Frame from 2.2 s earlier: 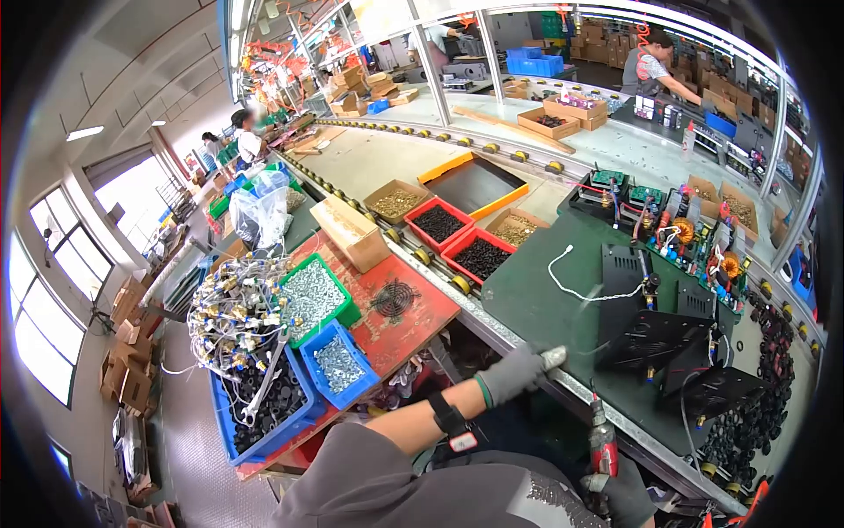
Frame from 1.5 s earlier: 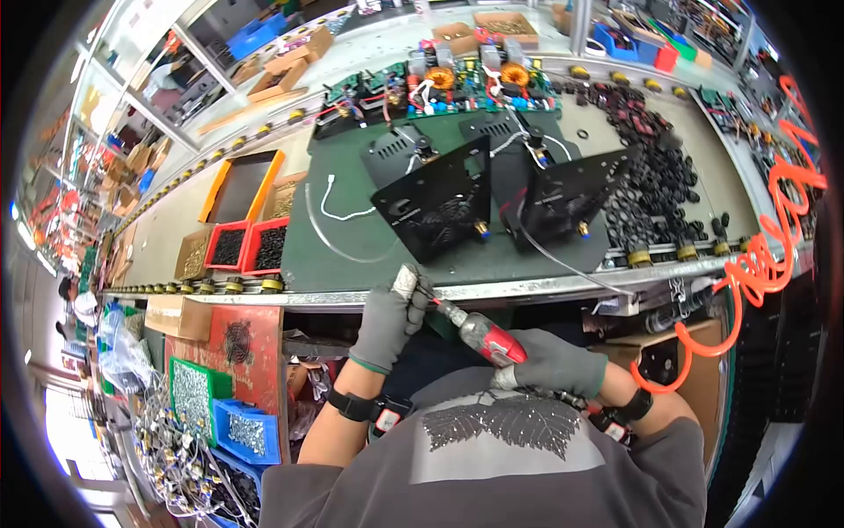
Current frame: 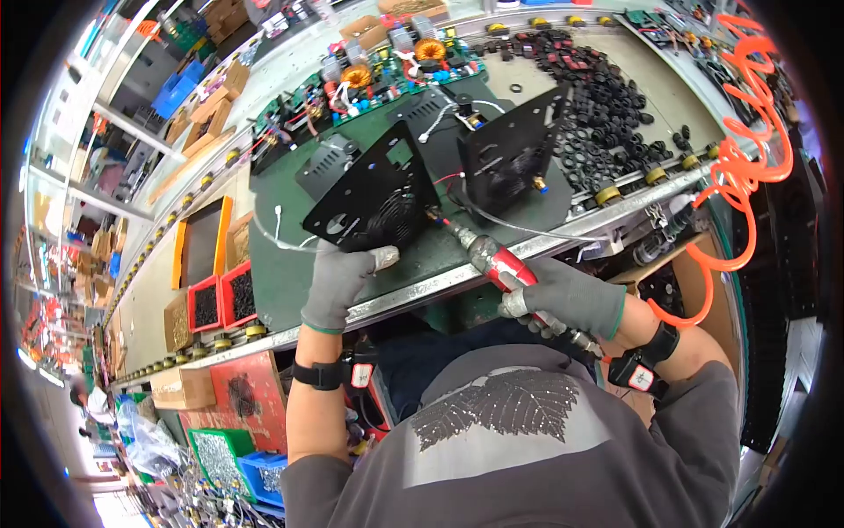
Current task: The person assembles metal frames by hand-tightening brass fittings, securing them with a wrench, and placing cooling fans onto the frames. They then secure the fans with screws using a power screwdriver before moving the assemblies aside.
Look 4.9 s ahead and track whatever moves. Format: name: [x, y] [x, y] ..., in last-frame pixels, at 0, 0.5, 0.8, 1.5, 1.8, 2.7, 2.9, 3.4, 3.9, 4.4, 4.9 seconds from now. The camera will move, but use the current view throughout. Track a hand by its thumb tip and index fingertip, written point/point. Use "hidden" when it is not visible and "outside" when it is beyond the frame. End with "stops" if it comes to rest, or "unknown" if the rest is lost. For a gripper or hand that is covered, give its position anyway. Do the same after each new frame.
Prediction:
red pneumatic screwdriver: [508, 272] [672, 328] hidden hidden hidden hidden hidden hidden hidden hidden hidden
black metal frame with fan: [369, 195] [309, 214] [324, 209] stops
black metal frame with fan: [501, 148] [501, 148] [501, 148] [451, 171] [446, 199] [447, 202] [445, 183] [445, 182] [443, 167] [437, 154] [453, 175]
left hand: [396, 256]/[374, 217] [303, 260]/[274, 239] [389, 301]/[361, 266] [464, 224]/[440, 188] [431, 234]/[426, 224] [425, 237]/[435, 239] [420, 213]/[434, 223] [424, 219]/[439, 224] [422, 201]/[440, 207] [420, 200]/[432, 196] [458, 234]/[423, 190]
right hand: [508, 311]/[518, 307] [680, 360]/[693, 341] [629, 355]/[643, 341] [558, 57]/[567, 66] [507, 55]/[507, 49] [480, 55]/[488, 46] [481, 60]/[489, 55] [469, 11]/[474, 14] [479, 41]/[475, 39] [479, 56]/[481, 49] outside

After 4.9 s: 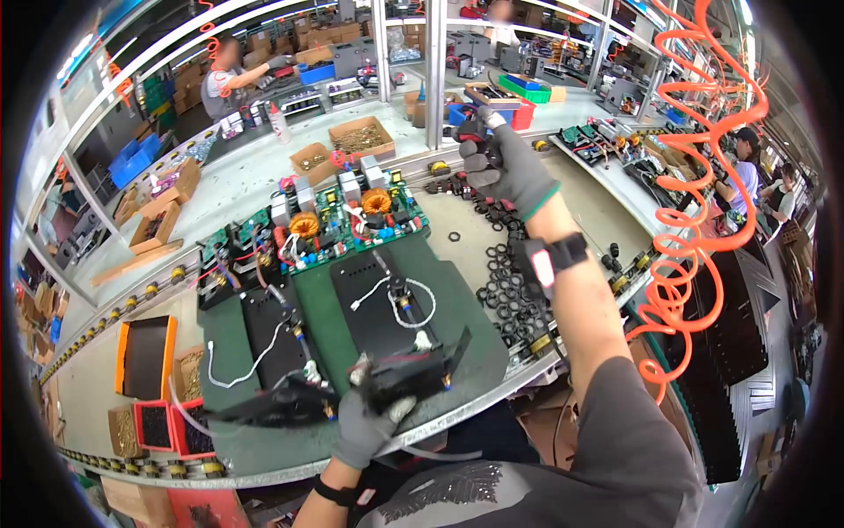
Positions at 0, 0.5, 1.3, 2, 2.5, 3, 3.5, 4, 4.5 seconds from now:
black metal frame with fan: [280, 383] [280, 383] [280, 383] [280, 383] [280, 383] [287, 384] [284, 398] [288, 393] [286, 403]
black metal frame with fan: [402, 354] [414, 369] [453, 416] [423, 363] [411, 348] stops
red rocker switch: [471, 132] [479, 211] [484, 390] [474, 345] [456, 354] stops
red rocker switch: [485, 153] [500, 232] [515, 405] [474, 461] [426, 514] [303, 462] [292, 428] hidden hidden
left hand: [410, 407]/[375, 368] outside/[343, 503] [433, 406]/[440, 367] [465, 353]/[450, 332] [402, 502]/[400, 453] [236, 426]/[221, 397] [269, 459]/[260, 410] [282, 434]/[266, 402] [287, 428]/[259, 404]
right hand: [491, 114]/[472, 132] [397, 503]/[375, 447] [469, 414]/[489, 386] [440, 369]/[453, 310] [389, 505]/[364, 482] [308, 475]/[283, 452] [308, 414]/[287, 424] [306, 428]/[306, 401] [289, 435]/[276, 387]

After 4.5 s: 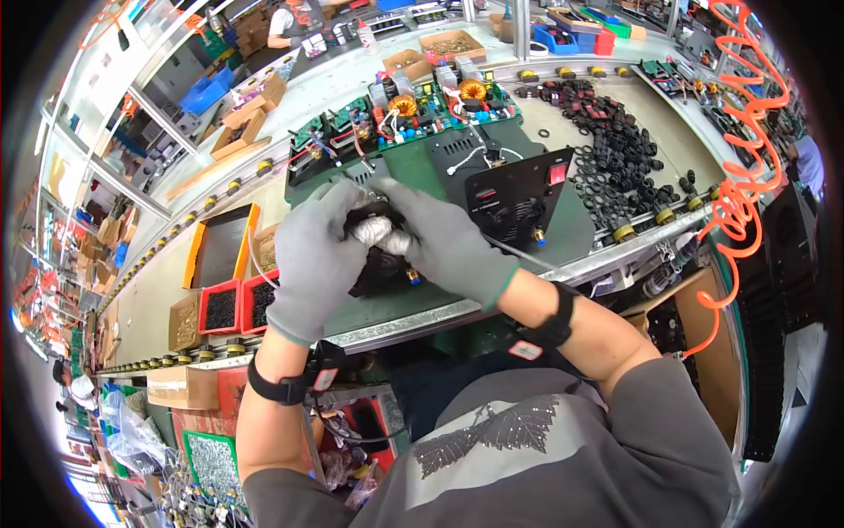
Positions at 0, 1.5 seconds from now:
black metal frame with fan: [376, 244] [426, 162]
left hand: [385, 231]/[362, 200] [575, 228]/[554, 188]
right hand: [384, 244]/[382, 188] [635, 119]/[641, 118]

